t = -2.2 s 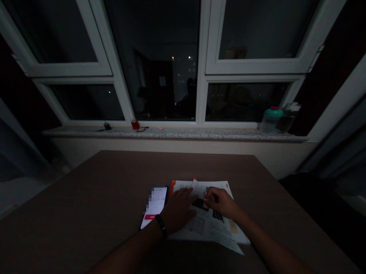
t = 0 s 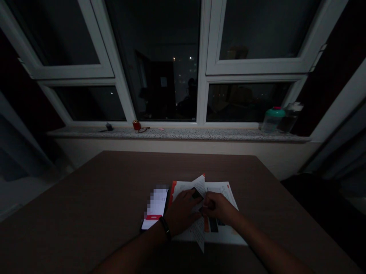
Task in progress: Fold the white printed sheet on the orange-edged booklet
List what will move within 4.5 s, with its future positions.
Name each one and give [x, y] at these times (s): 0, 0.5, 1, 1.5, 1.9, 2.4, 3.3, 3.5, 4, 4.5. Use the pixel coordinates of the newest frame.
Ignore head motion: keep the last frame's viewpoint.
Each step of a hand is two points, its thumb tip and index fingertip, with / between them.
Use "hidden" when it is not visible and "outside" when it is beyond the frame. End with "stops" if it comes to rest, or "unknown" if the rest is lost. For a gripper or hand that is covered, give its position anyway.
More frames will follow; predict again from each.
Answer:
white printed sheet: [194, 213] [194, 208] [192, 206] [190, 205] [190, 204] stops
left hand: [199, 216]/[203, 200] [198, 215]/[202, 198] [200, 217]/[202, 197] [198, 213]/[202, 196] [199, 212]/[202, 196] [200, 215]/[202, 197] [202, 218]/[203, 195] [202, 218]/[202, 195] [203, 219]/[202, 196] [203, 225]/[204, 200]
right hand: [206, 211]/[208, 208] [206, 203]/[208, 201] [205, 203]/[207, 202] [205, 209]/[206, 207] [204, 207]/[206, 207] [205, 209]/[207, 209] [206, 220]/[208, 217] [206, 219]/[207, 216] [208, 227]/[208, 222] [204, 208]/[208, 208]

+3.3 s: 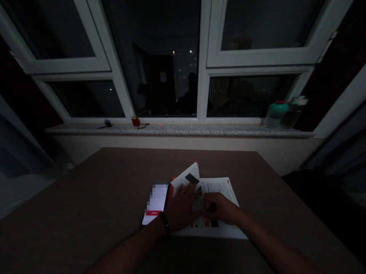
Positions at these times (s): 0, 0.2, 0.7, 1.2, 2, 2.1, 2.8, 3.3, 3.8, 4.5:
white printed sheet: [188, 196] [188, 196] [188, 196] [190, 198] [191, 198] [191, 198] [192, 199] [193, 201] [194, 206] [195, 210]
right hand: [207, 215]/[208, 213] [206, 214]/[207, 212] [208, 223]/[208, 218] [204, 204]/[208, 203] [206, 201]/[208, 200] [206, 204]/[207, 202] [207, 207]/[208, 205] [206, 201]/[210, 200] [206, 203]/[209, 201] [207, 197]/[210, 196]

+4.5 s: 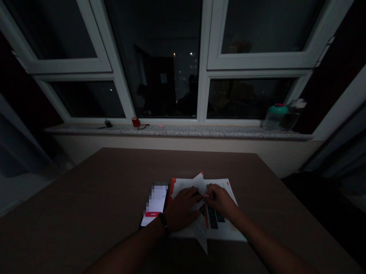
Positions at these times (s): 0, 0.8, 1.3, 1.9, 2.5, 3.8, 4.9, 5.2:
white printed sheet: [194, 212] [195, 215] [195, 218] [195, 223] [194, 226] [193, 231] [193, 233] [191, 230]

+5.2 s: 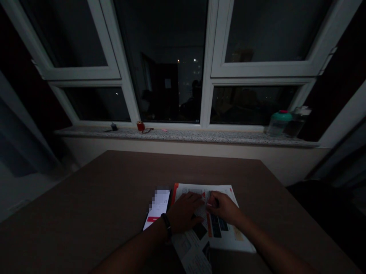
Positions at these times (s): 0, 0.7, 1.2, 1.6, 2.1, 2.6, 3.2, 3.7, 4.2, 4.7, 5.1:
white printed sheet: [193, 237] [190, 237] [191, 238] [188, 239] [189, 241] [189, 241] [188, 242] [196, 237] [199, 224] [201, 213] [201, 213]
left hand: [202, 221]/[206, 204] [202, 220]/[206, 206] [203, 220]/[205, 205] [203, 226]/[206, 210] [206, 221]/[206, 210] [203, 222]/[204, 214] [203, 225]/[204, 215] [204, 230]/[208, 203] [196, 207]/[199, 195] [193, 205]/[193, 191] [191, 204]/[193, 191]
right hand: [209, 206]/[212, 206] [208, 208]/[210, 206] [207, 200]/[210, 200] [207, 208]/[209, 206] [207, 206]/[208, 205] [209, 198]/[212, 198] [210, 196]/[212, 197] [212, 193]/[215, 196] [209, 210]/[208, 208] [213, 200]/[213, 200] [213, 201]/[212, 201]

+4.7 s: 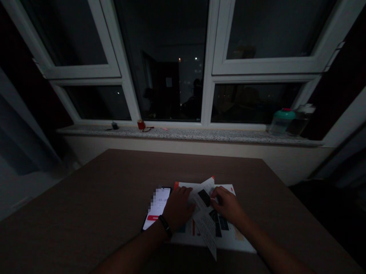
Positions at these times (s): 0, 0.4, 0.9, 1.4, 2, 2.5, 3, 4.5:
left hand: [193, 204]/[194, 190] [192, 204]/[194, 190] [197, 206]/[203, 195] [205, 214]/[205, 188] [196, 202]/[202, 195] [204, 213]/[207, 206] [201, 212]/[207, 205] [198, 212]/[203, 198]
right hand: [214, 200]/[214, 200] [214, 200]/[213, 200] [213, 199]/[213, 199] [210, 208]/[210, 207] [212, 206]/[210, 205] [211, 201]/[210, 200] [212, 203]/[210, 202] [218, 205]/[215, 204]

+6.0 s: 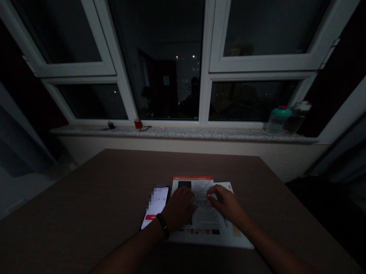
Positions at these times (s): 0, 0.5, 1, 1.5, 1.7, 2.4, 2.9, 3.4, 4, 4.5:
white printed sheet: [199, 203] [204, 210] [206, 212] [206, 213] [206, 213] [200, 208] [199, 207] [200, 207] [205, 210] [205, 211]
left hand: [194, 207]/[197, 199] [197, 212]/[200, 200] [202, 217]/[201, 194] [201, 219]/[201, 196] [201, 219]/[202, 197] [195, 209]/[196, 195] [194, 208]/[195, 194] [195, 209]/[197, 194] [202, 227]/[206, 200] [198, 216]/[204, 196]
right hand: [210, 196]/[210, 197] [216, 191]/[214, 192] [205, 204]/[202, 201] [219, 191]/[216, 189] [217, 195]/[214, 194] [216, 193]/[215, 195] [212, 194]/[211, 196] [212, 192]/[212, 195] [218, 191]/[217, 192] [210, 196]/[211, 197]

